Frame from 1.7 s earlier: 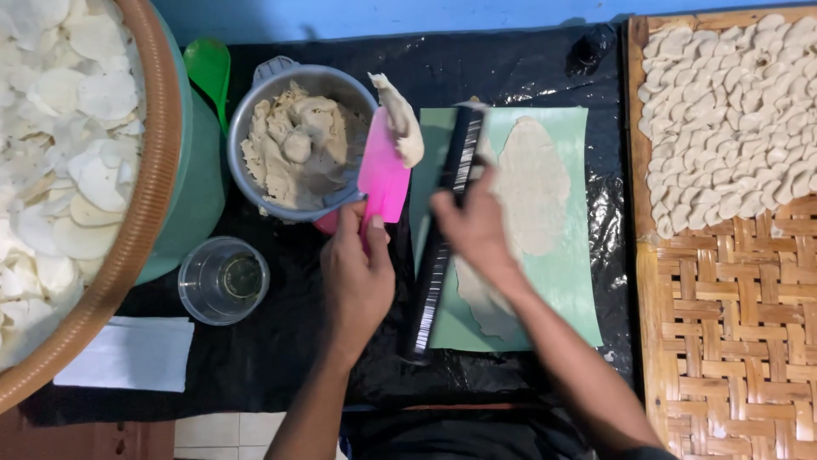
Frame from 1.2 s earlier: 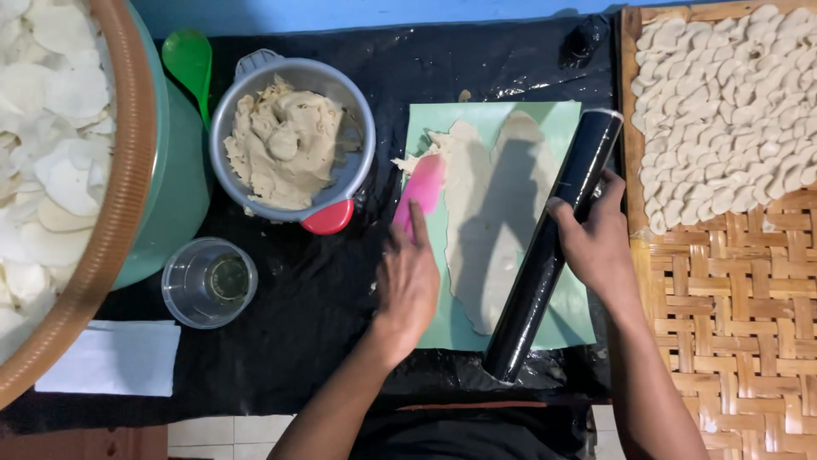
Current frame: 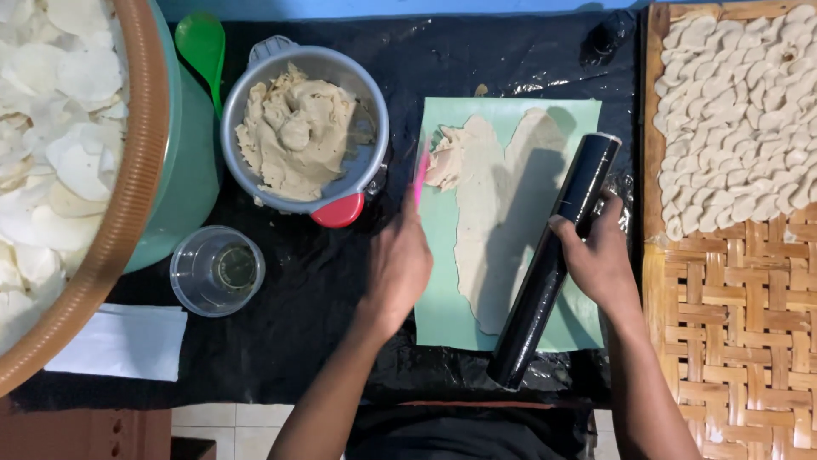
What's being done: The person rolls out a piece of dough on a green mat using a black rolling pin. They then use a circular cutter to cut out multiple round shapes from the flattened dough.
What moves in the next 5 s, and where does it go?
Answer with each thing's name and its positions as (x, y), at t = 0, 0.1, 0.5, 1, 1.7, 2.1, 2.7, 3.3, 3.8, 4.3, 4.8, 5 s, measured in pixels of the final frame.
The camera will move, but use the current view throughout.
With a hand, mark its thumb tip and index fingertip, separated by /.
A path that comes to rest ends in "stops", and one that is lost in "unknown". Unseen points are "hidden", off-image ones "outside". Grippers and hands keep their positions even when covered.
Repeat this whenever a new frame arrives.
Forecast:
pink spatula: (414, 204) (423, 213) (423, 212) (429, 205) (360, 159) (293, 189) stops
black rolling pin: (554, 261) (552, 262) (556, 266) (558, 266) (558, 273) (533, 269) (433, 212) (417, 184) (458, 194) (463, 212) (470, 244) (470, 253)
green mat: (509, 224) (509, 224) (509, 224) (509, 224) (509, 224) (509, 224) (514, 237) (521, 246) stops
flattened dough sheet: (506, 210) (506, 210) (506, 210) (506, 210) (506, 210) (506, 210) (518, 224) (522, 228) (507, 235) stops
small lump of dough: (444, 160) (443, 161) (452, 165) (452, 166) (446, 171) (446, 171) (449, 180) (451, 188) (445, 197) stops
left hand: (411, 230)/(406, 185) (426, 246)/(414, 191) (427, 245)/(426, 183) (437, 229)/(436, 178) (376, 198)/(364, 142) (387, 223)/(377, 192) (437, 253)/(406, 212) (411, 230)/(386, 190) (437, 216)/(445, 176) (440, 246)/(412, 192) (439, 292)/(433, 257) (432, 279)/(426, 240)
right hand: (557, 219)/(594, 191) (556, 222)/(594, 192) (559, 224)/(597, 195) (559, 225)/(600, 193) (560, 230)/(599, 198) (539, 234)/(577, 200) (538, 379)/(552, 292) (584, 382)/(577, 315) (486, 167)/(499, 132) (482, 194)/(498, 144) (505, 275)/(510, 227) (508, 276)/(514, 237)

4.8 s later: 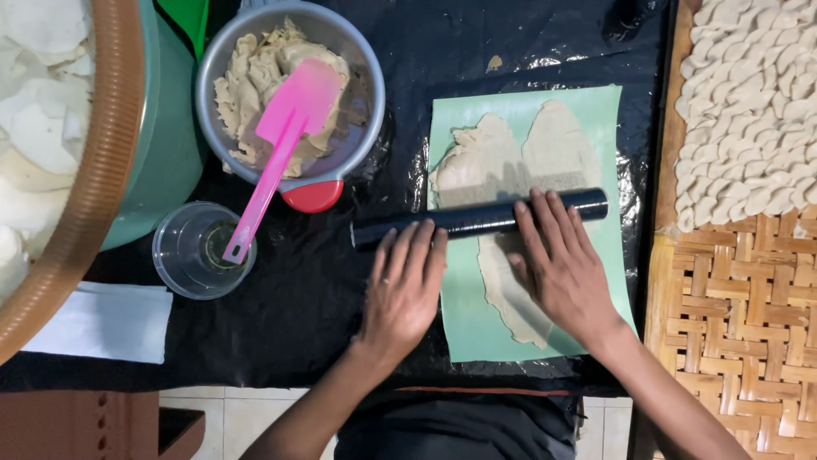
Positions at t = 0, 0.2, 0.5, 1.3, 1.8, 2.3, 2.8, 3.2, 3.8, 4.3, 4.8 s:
black rolling pin: (480, 218) (479, 227) (488, 182) (502, 193) (504, 170) (507, 208) (505, 241) (503, 204) (515, 243) (510, 263) (500, 236)
left hand: (442, 268)/(438, 230) (435, 253)/(431, 211) (437, 207)/(436, 165) (464, 247)/(437, 186) (457, 138)/(430, 88) (466, 230)/(440, 173) (450, 288)/(447, 249) (448, 179)/(425, 132) (457, 263)/(436, 212) (455, 285)/(452, 252) (445, 263)/(442, 223)
right hand: (513, 252)/(523, 201) (517, 254)/(527, 212) (526, 161)/(544, 150) (523, 206)/(553, 153) (518, 119)/(554, 65) (533, 203)/(564, 151) (530, 283)/(554, 232) (524, 179)/(549, 126) (534, 254)/(563, 201) (544, 290)/(556, 247) (541, 249)/(551, 216)

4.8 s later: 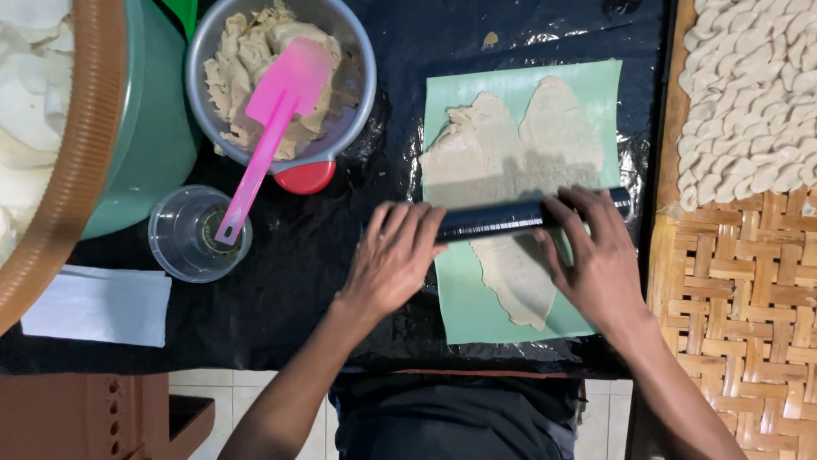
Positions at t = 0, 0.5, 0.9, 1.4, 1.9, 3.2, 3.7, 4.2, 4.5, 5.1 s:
black rolling pin: (498, 220) (502, 191) (505, 226) (509, 226) (511, 271) (486, 171) (491, 147) (491, 146) (489, 128) (501, 119)
left hand: (443, 248)/(438, 208) (454, 184)/(427, 130) (466, 251)/(441, 194) (472, 251)/(443, 195) (466, 317)/(459, 285) (437, 196)/(432, 148) (461, 125)/(428, 73) (442, 176)/(434, 135) (445, 165)/(436, 120) (456, 174)/(439, 106)
right hand: (541, 233)/(551, 198) (522, 159)/(544, 108) (532, 231)/(562, 176) (534, 234)/(563, 179) (547, 340)/(565, 294) (494, 179)/(505, 125) (495, 97)/(513, 44) (512, 82)/(528, 49) (517, 81)/(530, 54) (517, 125)/(544, 67)

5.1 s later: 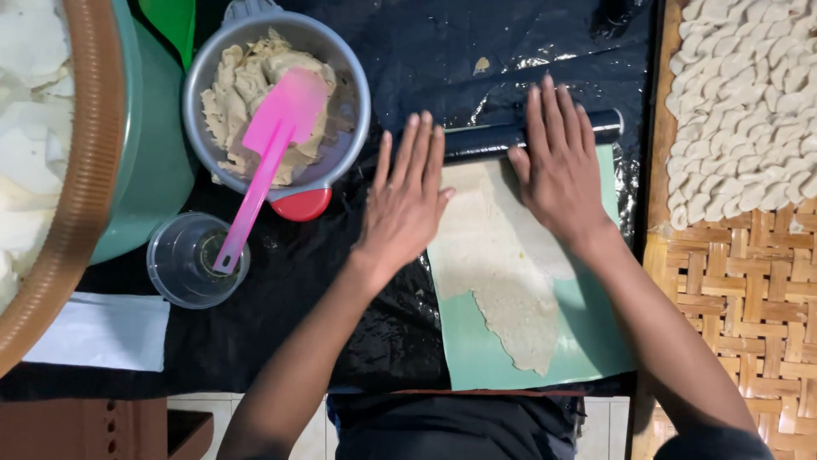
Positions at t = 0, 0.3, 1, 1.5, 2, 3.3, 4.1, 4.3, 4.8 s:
black rolling pin: (497, 139) (492, 163) (500, 169) (497, 194) (502, 178) (507, 206) (512, 198) (514, 224) (513, 195)
left hand: (454, 192)/(435, 128) (453, 207)/(440, 164) (449, 152)/(420, 105) (434, 213)/(435, 170) (445, 217)/(431, 175) (461, 241)/(432, 185) (451, 176)/(424, 126) (459, 228)/(431, 179) (461, 163)/(426, 112)
right hand: (513, 145)/(538, 89) (522, 189)/(538, 143) (526, 143)/(551, 89) (524, 204)/(546, 151) (527, 163)/(552, 113) (523, 218)/(556, 168) (532, 159)/(560, 107) (537, 211)/(565, 164) (535, 153)/(563, 100)

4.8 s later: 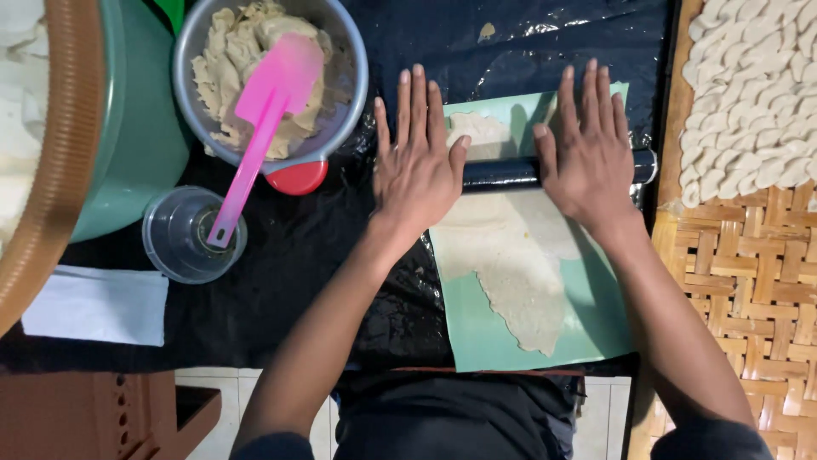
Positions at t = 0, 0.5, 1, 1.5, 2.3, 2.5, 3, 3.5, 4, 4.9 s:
black rolling pin: (518, 174) (528, 224) (524, 157) (531, 178) (524, 106) (527, 117) (529, 186) (524, 174) (515, 124) (520, 173)
green mat: (536, 229) (536, 229) (536, 229) (536, 229) (536, 229) (536, 229) (536, 229) (529, 216) (519, 161) (519, 161)
flattened dough sheet: (520, 215) (520, 215) (520, 215) (520, 215) (520, 215) (520, 215) (520, 215) (515, 200) (505, 145) (505, 145)
left hand: (464, 140)/(429, 86) (473, 253)/(449, 205) (474, 105)/(435, 42) (480, 154)/(441, 100) (449, 34)/outside (454, 60)/(409, 9) (469, 222)/(441, 169) (443, 200)/(449, 154) (418, 143)/(415, 100) (468, 190)/(437, 133)
right hand: (543, 129)/(574, 72) (553, 241)/(579, 191) (550, 100)/(579, 40) (558, 143)/(589, 88) outside (559, 4)/outside (546, 191)/(580, 132) (537, 356)/(528, 258) (522, 287)/(549, 166) (537, 186)/(573, 129)

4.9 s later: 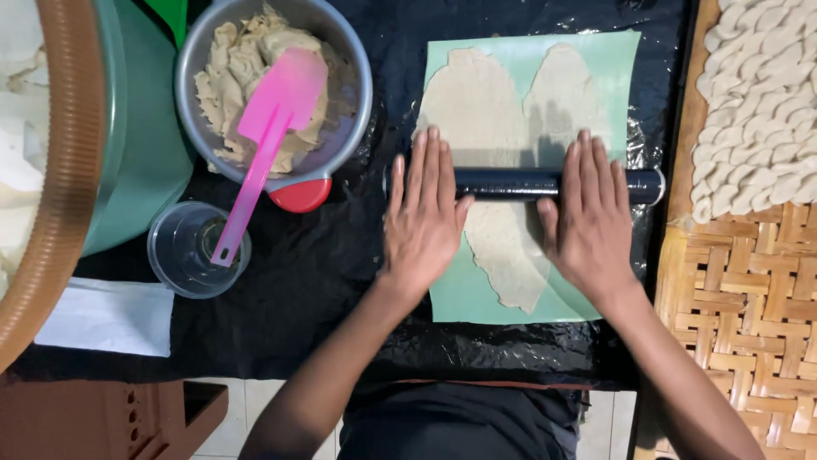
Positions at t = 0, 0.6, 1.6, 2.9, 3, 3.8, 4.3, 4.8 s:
black rolling pin: (525, 185) (515, 163) (524, 219) (527, 231) (527, 222) (531, 279) (532, 241) (532, 275)
left hand: (472, 201)/(441, 144) (445, 99)/(409, 39) (472, 250)/(436, 194) (481, 234)/(444, 177) (481, 187)/(441, 130) (453, 320)/(464, 277) (485, 248)/(463, 193) (463, 290)/(466, 259)
right hand: (542, 198)/(580, 142) (526, 108)/(573, 40) (545, 231)/(573, 178) (565, 210)/(596, 157) (562, 164)/(598, 106) (546, 318)/(570, 261) (561, 245)/(580, 191) (548, 322)/(570, 292)

